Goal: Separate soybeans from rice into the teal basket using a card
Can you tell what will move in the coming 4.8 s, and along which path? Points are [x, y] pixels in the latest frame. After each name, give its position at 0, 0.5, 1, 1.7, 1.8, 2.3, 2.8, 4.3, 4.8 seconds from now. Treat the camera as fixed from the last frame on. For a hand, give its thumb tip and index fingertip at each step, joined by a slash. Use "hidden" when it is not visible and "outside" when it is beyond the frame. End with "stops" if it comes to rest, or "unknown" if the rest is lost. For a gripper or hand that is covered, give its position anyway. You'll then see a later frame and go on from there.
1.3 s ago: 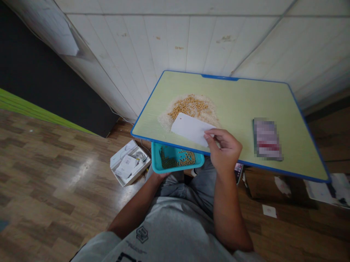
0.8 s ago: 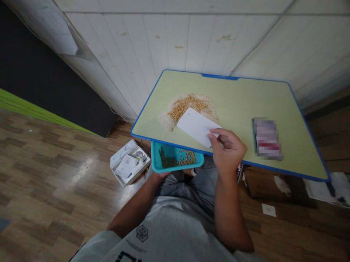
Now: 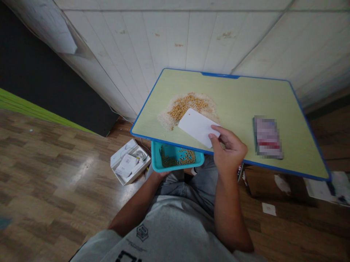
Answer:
white card: [199, 127] [203, 127] [203, 127] [200, 127] [198, 129] [201, 126] [205, 123] [204, 126] [199, 130]
right hand: [210, 135]/[211, 128] [212, 135]/[217, 124] [212, 134]/[215, 125] [210, 134]/[214, 125] [207, 135]/[211, 126] [209, 133]/[213, 124] [215, 128]/[220, 119] [213, 131]/[218, 123] [208, 134]/[212, 126]

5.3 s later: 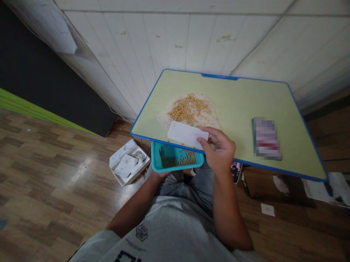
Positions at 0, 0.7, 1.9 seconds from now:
white card: [188, 135] [184, 138] [196, 132]
right hand: [198, 138]/[199, 130] [194, 140]/[194, 133] [207, 136]/[210, 128]

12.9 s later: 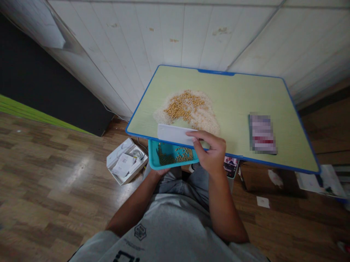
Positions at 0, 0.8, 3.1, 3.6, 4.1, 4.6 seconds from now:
white card: [177, 135] [180, 134] [186, 128] [188, 124] [191, 122] [193, 122]
right hand: [195, 139]/[185, 136] [197, 138]/[187, 134] [201, 134]/[196, 127] [203, 133]/[199, 125] [206, 131]/[203, 124] [207, 131]/[204, 123]

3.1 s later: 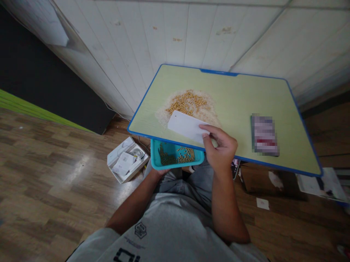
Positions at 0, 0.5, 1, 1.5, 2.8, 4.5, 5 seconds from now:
white card: [189, 127] [191, 124] [194, 122] [195, 121] [206, 115] [204, 119] [202, 120]
right hand: [204, 134]/[199, 127] [206, 133]/[202, 125] [209, 131]/[206, 123] [209, 131]/[207, 123] [219, 124]/[212, 115] [218, 126]/[210, 119] [216, 127]/[208, 120]

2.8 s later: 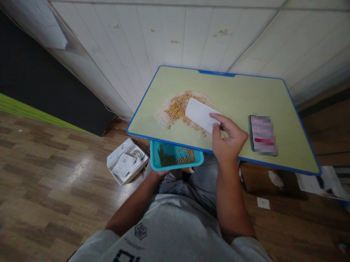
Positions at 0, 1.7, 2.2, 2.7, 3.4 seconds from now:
white card: [204, 116] [202, 119] [199, 120] [200, 122] [196, 123]
right hand: [216, 125]/[209, 115] [215, 127]/[208, 120] [214, 127]/[206, 121] [215, 128]/[207, 123] [211, 130]/[205, 124]

